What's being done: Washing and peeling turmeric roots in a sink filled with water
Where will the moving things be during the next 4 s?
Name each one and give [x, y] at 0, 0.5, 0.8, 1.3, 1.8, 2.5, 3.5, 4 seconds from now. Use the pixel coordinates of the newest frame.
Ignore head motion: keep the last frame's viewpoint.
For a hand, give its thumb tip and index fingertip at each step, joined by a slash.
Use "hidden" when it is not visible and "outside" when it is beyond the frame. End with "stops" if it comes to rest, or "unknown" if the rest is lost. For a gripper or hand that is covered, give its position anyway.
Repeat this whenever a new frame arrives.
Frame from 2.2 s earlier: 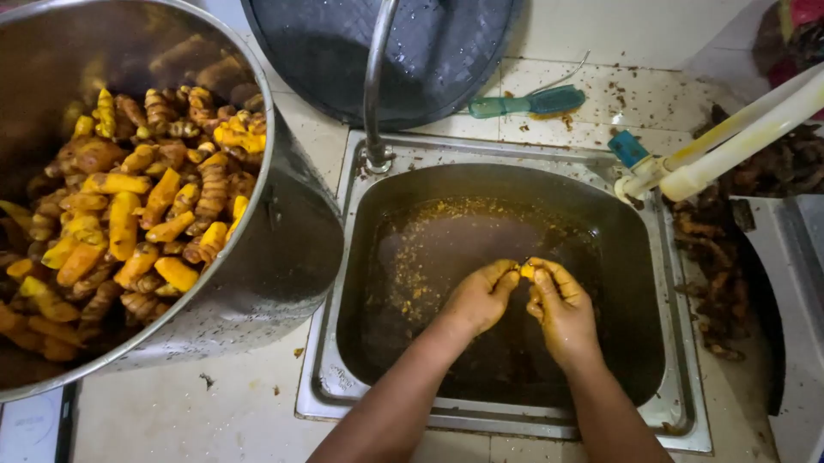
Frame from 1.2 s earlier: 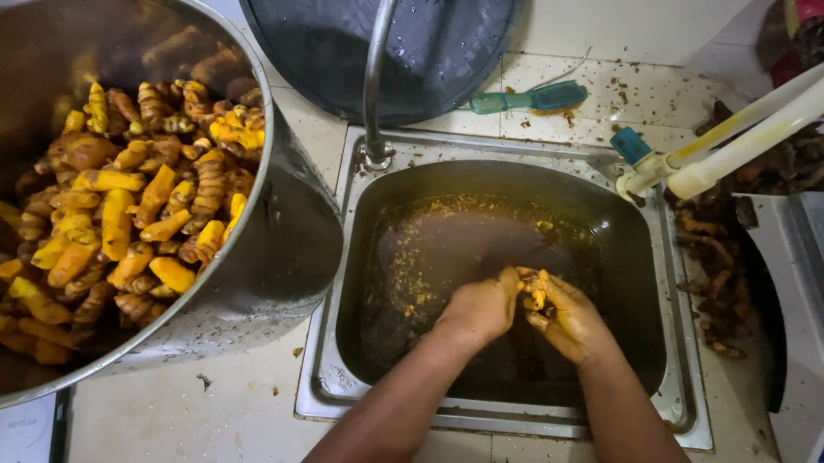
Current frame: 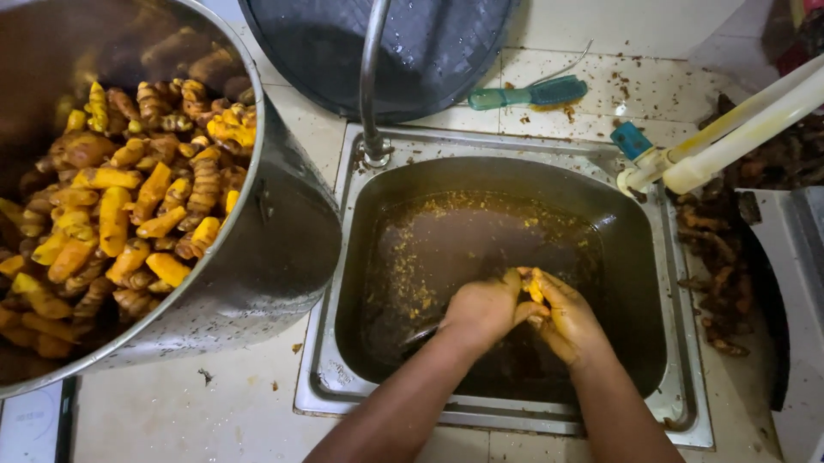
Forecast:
small handful of turmeric root: [534, 291] [534, 288] [536, 289] [544, 292] [533, 284] [539, 290] [521, 280] [526, 278]
left hand: [536, 313]/[510, 286] [539, 310]/[505, 283] [542, 307]/[513, 278] [544, 321]/[520, 313] [542, 308]/[513, 291] [542, 321]/[518, 321] [509, 283]/[499, 275] [531, 291]/[513, 276]

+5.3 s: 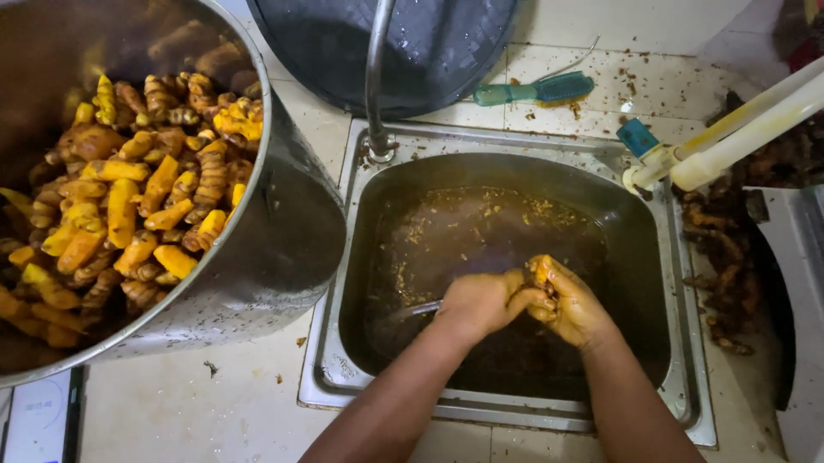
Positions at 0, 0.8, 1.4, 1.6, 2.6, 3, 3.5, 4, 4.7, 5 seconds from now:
knife with dark handle: [427, 307] [432, 313] hidden hidden [424, 311] [439, 356] outside [442, 348] [457, 292] [461, 278]
small handful of turmeric root: [542, 278] [539, 280] [536, 279] [538, 278] [537, 281] [549, 290] [451, 285] hidden hidden hidden
left hand: [537, 296]/[514, 291] [542, 307]/[523, 290] [541, 288]/[522, 303] [545, 278]/[530, 301] [534, 295]/[518, 285] [537, 302]/[533, 314] [459, 317]/[469, 331] [414, 237]/[412, 221] [426, 297]/[419, 294] [451, 314]/[442, 306]
right hand: [544, 260]/[535, 270] [544, 260]/[534, 287] [541, 252]/[521, 273] [544, 258]/[531, 268] [539, 258]/[531, 280] [576, 268]/[547, 278] [613, 332]/[589, 313] [574, 298]/[566, 282] [490, 323]/[478, 288] [485, 363]/[473, 348]

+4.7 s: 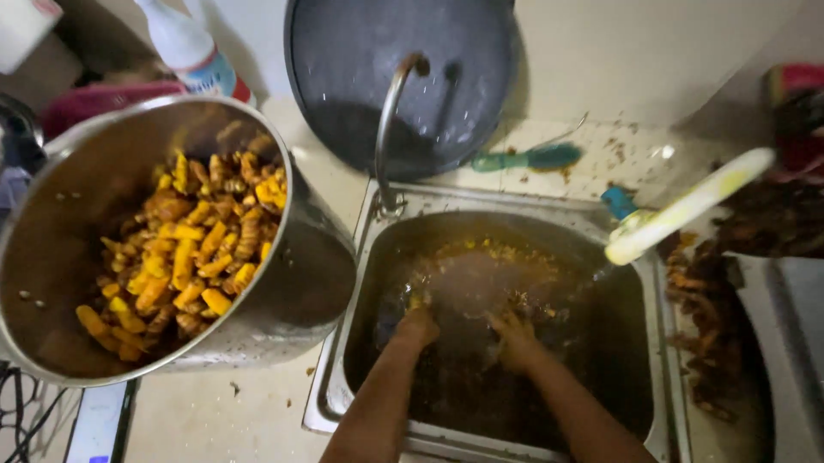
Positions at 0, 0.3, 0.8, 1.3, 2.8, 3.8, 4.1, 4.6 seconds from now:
knife with dark handle: [449, 320] [457, 306] [468, 289] [499, 285] [501, 322] [405, 370] [402, 360] [397, 358]
knobby turmeric root cluster: hidden hidden [514, 355] [512, 321] [531, 345] [536, 342] [533, 340] [526, 340]
left hand: [432, 321]/[428, 318] [453, 339]/[446, 330] [467, 313]/[465, 299] [503, 300]/[489, 292] [527, 347]/[522, 333] [537, 377]/[507, 345] [533, 364]/[505, 339] [524, 366]/[497, 339]
right hand: [494, 350]/[484, 315] [485, 388]/[475, 373] [519, 328]/[493, 319] [523, 313]/[513, 294] [539, 339]/[533, 312] [546, 333]/[528, 316] [543, 329]/[527, 315] [535, 334]/[519, 316]

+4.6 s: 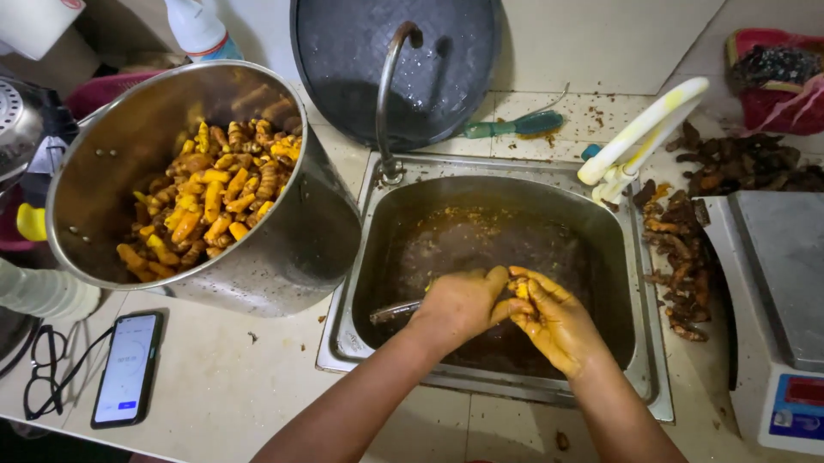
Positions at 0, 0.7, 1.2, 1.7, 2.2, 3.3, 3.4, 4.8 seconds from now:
knobby turmeric root cluster: [521, 292] [519, 298] [520, 298] [518, 300] [514, 303] [513, 307] [510, 303] [505, 298]
left hand: [520, 307]/[495, 289] [511, 313]/[486, 290] [515, 312]/[499, 308] [513, 312]/[491, 299] [505, 319]/[482, 292] [511, 322]/[488, 300] [511, 322]/[482, 297] [505, 317]/[483, 297]
right hand: [529, 285]/[514, 272] [523, 290]/[514, 277] [525, 288]/[516, 280] [524, 291]/[516, 280] [522, 296]/[510, 287] [521, 297]/[511, 292] [519, 299]/[513, 293] [515, 302]/[509, 278]

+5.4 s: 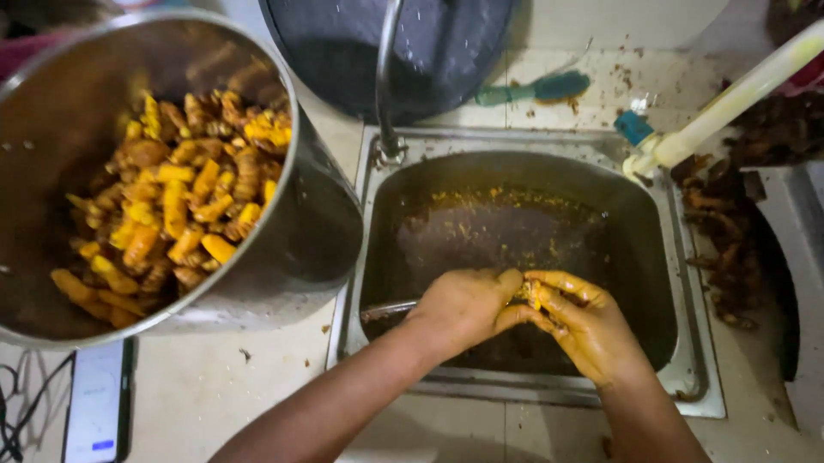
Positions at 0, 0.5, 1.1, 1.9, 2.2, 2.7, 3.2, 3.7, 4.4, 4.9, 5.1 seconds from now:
knife with dark handle: [399, 307] [416, 311] [422, 309] [420, 329] hidden hidden hidden hidden [515, 272] [412, 319] [419, 312]
knobby turmeric root cluster: [532, 295] [539, 295] [547, 287] [550, 288] [546, 283] [554, 287] [539, 291] [530, 289] [551, 301] stops
left hand: [533, 318]/[509, 289] [540, 314]/[516, 289] [544, 308]/[521, 306] [541, 309]/[525, 273] [539, 316]/[522, 274] [533, 288]/[525, 262] [532, 280]/[506, 256] [532, 306]/[513, 277] [519, 286]/[510, 283] [544, 312]/[515, 298] [539, 312]/[518, 304]
right hand: [539, 291]/[529, 279] [544, 289]/[533, 272] [547, 287]/[542, 267] [555, 272]/[545, 271] [569, 265]/[558, 263] [581, 274]/[559, 265] [547, 279]/[542, 282] [532, 294]/[530, 274] [552, 288]/[535, 283] [542, 298]/[532, 298] [543, 294]/[532, 295]

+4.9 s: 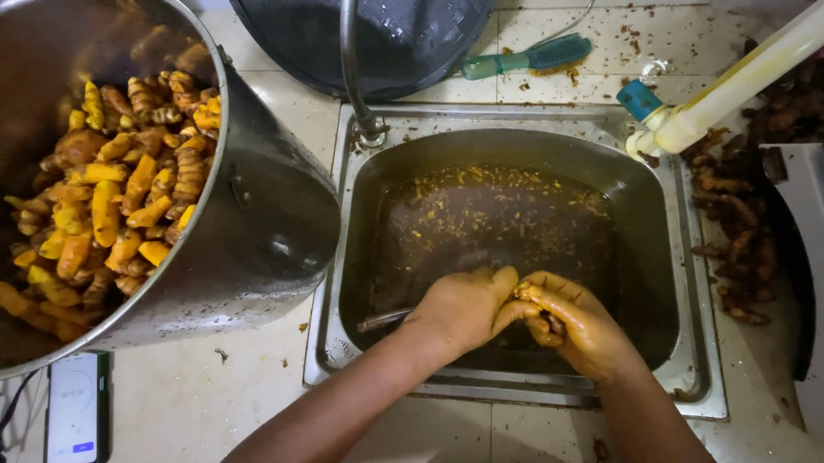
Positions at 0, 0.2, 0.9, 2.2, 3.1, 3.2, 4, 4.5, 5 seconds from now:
knife with dark handle: [394, 316] [402, 308] hidden [419, 306] [418, 309] [417, 309] [416, 309] [418, 306] [419, 302]
knobby turmeric root cluster: [536, 304] [539, 298] [541, 272] [534, 279] stops
left hand: [533, 309]/[504, 293] [528, 308]/[508, 299] [488, 269]/[485, 268] [526, 283]/[510, 281] [529, 289]/[506, 273] [529, 291]/[508, 277] [533, 289]/[509, 278] [532, 289]/[506, 275] [531, 287]/[515, 275]
right hand: [533, 291]/[524, 290] [535, 286]/[525, 287] [541, 265]/[533, 252] [533, 269]/[524, 265] [531, 274]/[521, 268] [531, 274]/[521, 269] [533, 273]/[526, 272] [534, 273]/[526, 272] [534, 269]/[524, 264]

